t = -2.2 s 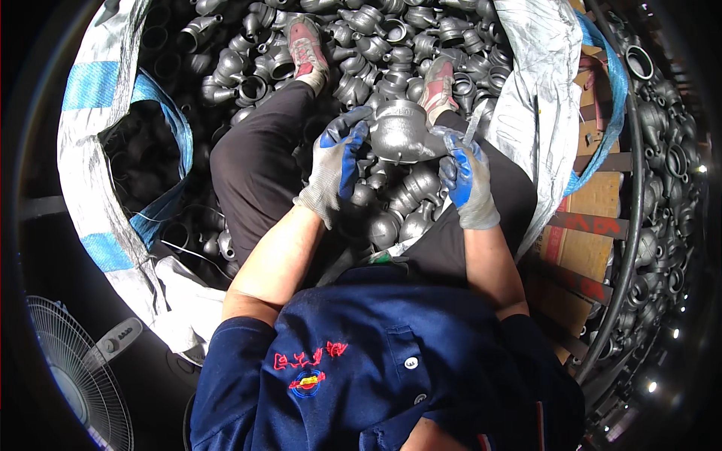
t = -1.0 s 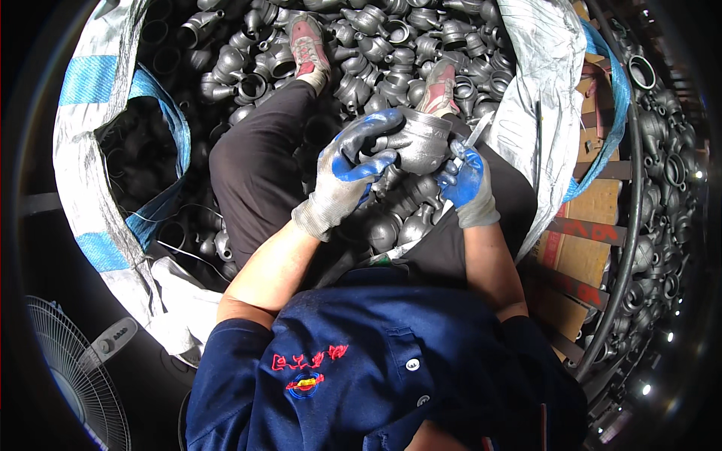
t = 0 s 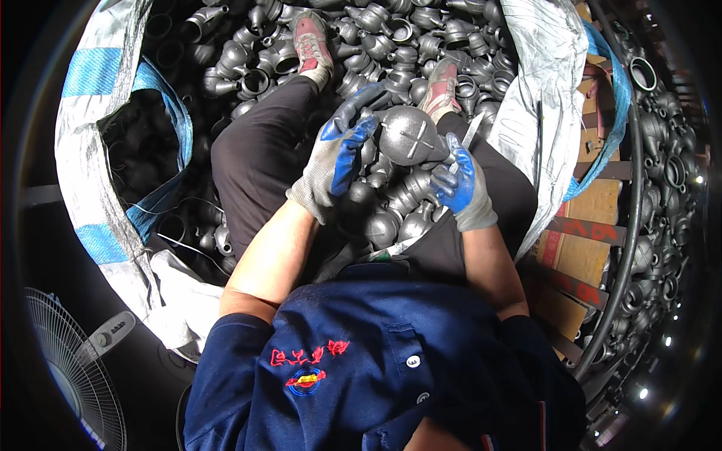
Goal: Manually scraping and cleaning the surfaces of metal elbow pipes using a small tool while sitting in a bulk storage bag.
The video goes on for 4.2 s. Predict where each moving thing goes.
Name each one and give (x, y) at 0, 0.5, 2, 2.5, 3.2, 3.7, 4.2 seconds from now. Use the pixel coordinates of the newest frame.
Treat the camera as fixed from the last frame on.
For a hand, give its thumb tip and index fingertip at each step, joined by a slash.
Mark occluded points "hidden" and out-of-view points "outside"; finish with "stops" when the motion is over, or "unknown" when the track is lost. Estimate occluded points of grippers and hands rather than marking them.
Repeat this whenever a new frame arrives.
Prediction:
grey cast metal pipe fitting: (408, 135) (413, 133) (401, 155) (617, 73) hidden hidden hidden
small flat metal scraper: (472, 131) (475, 131) hidden hidden hidden (467, 116) hidden
left hand: (384, 118)/(387, 94) (388, 118)/(391, 92) (400, 164)/(409, 151) (398, 132)/(412, 140) (254, 51)/(267, 34) (273, 114)/(265, 110) (293, 63)/(270, 47)
right hand: (456, 146)/(444, 137) (459, 143)/(444, 132) (437, 154)/(435, 133) (652, 97)/(637, 90) (540, 104)/(517, 92) (468, 135)/(448, 134) (459, 138)/(446, 133)

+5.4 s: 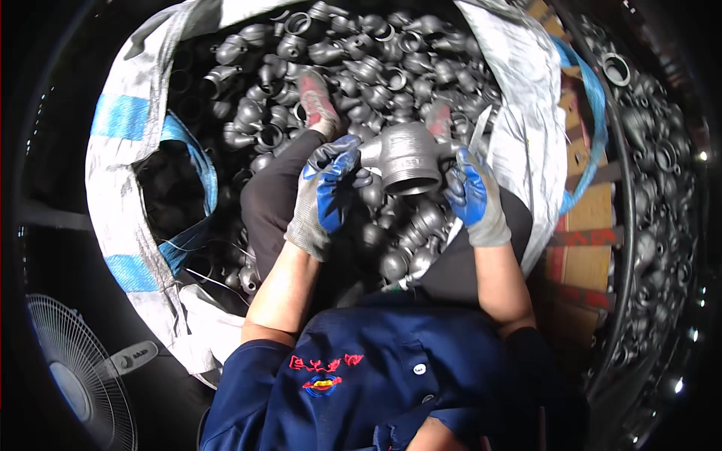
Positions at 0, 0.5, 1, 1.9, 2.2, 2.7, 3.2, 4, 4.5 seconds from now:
grey cast metal pipe fitting: (408, 157) (414, 206) (402, 211) (378, 195) (376, 188) (390, 183) (401, 182) stops
small flat metal scraper: (478, 131) (468, 152) (479, 153) (453, 203) (440, 200) (460, 199) (470, 192) (474, 189) (471, 185)
left hand: (348, 155)/(351, 143) (381, 177)/(400, 183) (375, 170)/(404, 170) (346, 159)/(372, 151) (362, 172)/(371, 165) (358, 161)/(376, 150) (364, 168)/(385, 165) (369, 165)/(384, 155) (369, 166)/(379, 150)
right hand: (461, 154)/(449, 151) (446, 191)/(441, 171) (458, 168)/(441, 159) (428, 228)/(418, 225) (426, 227)/(417, 217) (436, 230)/(431, 199) (450, 205)/(443, 187) (460, 199)/(445, 198) (459, 203)/(447, 205)

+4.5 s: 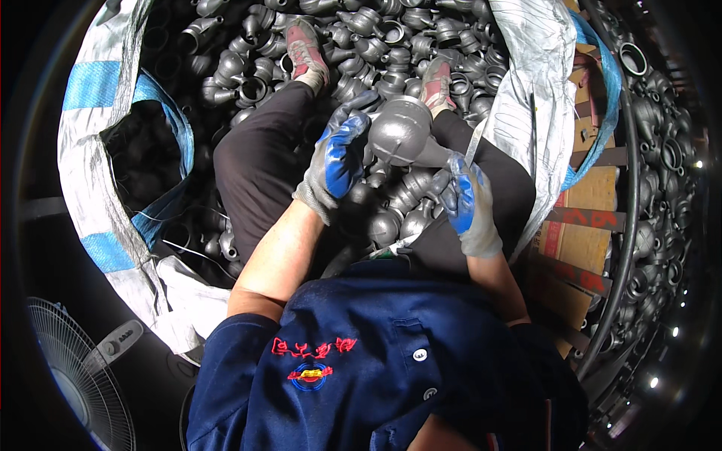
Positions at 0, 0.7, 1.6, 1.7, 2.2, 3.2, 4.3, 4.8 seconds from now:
grey cast metal pipe fitting: (400, 131) (393, 149) (546, 129) (632, 157) (633, 282) hidden hidden hidden
grey cast metal pipe fitting: hidden hidden hidden hidden hidden hidden (220, 144) (379, 125)
small flat metal scraper: (474, 144) (456, 143) (589, 169) (648, 216) hidden hidden hidden (476, 83)
left hand: (362, 115)/(373, 98) (364, 122)/(371, 115) (357, 107)/(368, 111) (369, 82)/(381, 88) (379, 116)/(391, 124) (318, 36)/(319, 34) (232, 172)/(238, 177) (344, 169)/(360, 175)
right hand: (460, 162)/(446, 163) (451, 157)/(441, 164) (565, 179)/(547, 171) (640, 215)/(631, 204) (632, 303)/(634, 305) (499, 167)/(501, 154) (492, 171)/(496, 152) (479, 112)/(448, 93)

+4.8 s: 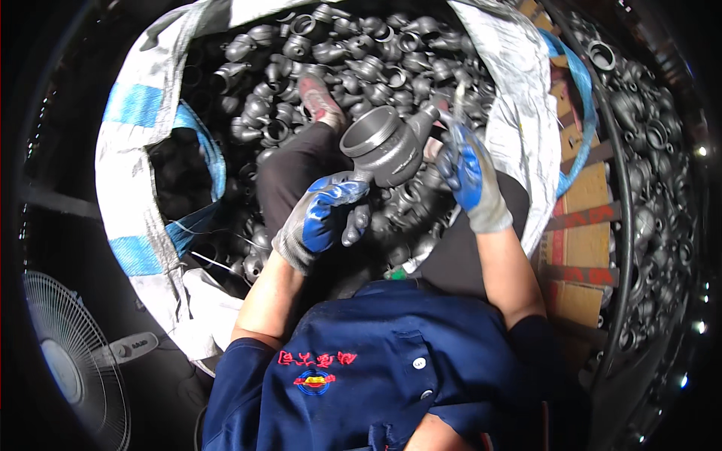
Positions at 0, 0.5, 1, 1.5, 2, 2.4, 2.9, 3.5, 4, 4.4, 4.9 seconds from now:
grey cast metal pipe fitting: (384, 147) (405, 160) (410, 162) (403, 193) (383, 182) stops
small flat metal scraper: (458, 108) (475, 156) (497, 148) (474, 133) (420, 167) (412, 171) (414, 181) (420, 177) (412, 178) (420, 173) (412, 174)
left hand: (358, 182)/(371, 188) (377, 163)/(390, 162) (376, 166)/(392, 158) (391, 189)/(410, 179) (376, 187)/(385, 167) (374, 190)/(384, 171) (381, 194)/(386, 172) (381, 194)/(383, 161) stops
right hand: (463, 131)/(438, 120) (453, 166)/(447, 158) (466, 165)/(464, 148) (451, 161)/(445, 143) (443, 202)/(438, 173) (436, 205)/(429, 186) (438, 213)/(432, 193) (452, 200)/(436, 182) (447, 202)/(434, 183) (451, 203)/(441, 181) (443, 202)/(433, 182)

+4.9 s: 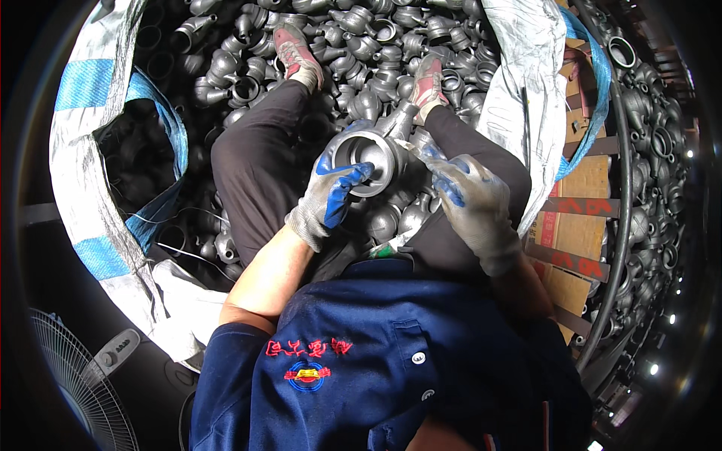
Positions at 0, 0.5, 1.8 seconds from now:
grey cast metal pipe fitting: (371, 160) hidden (344, 180)
small flat metal scraper: (411, 148) (413, 139) (525, 190)
right hand: (444, 182)/(436, 160) (446, 173)/(438, 148) (522, 198)/(527, 181)

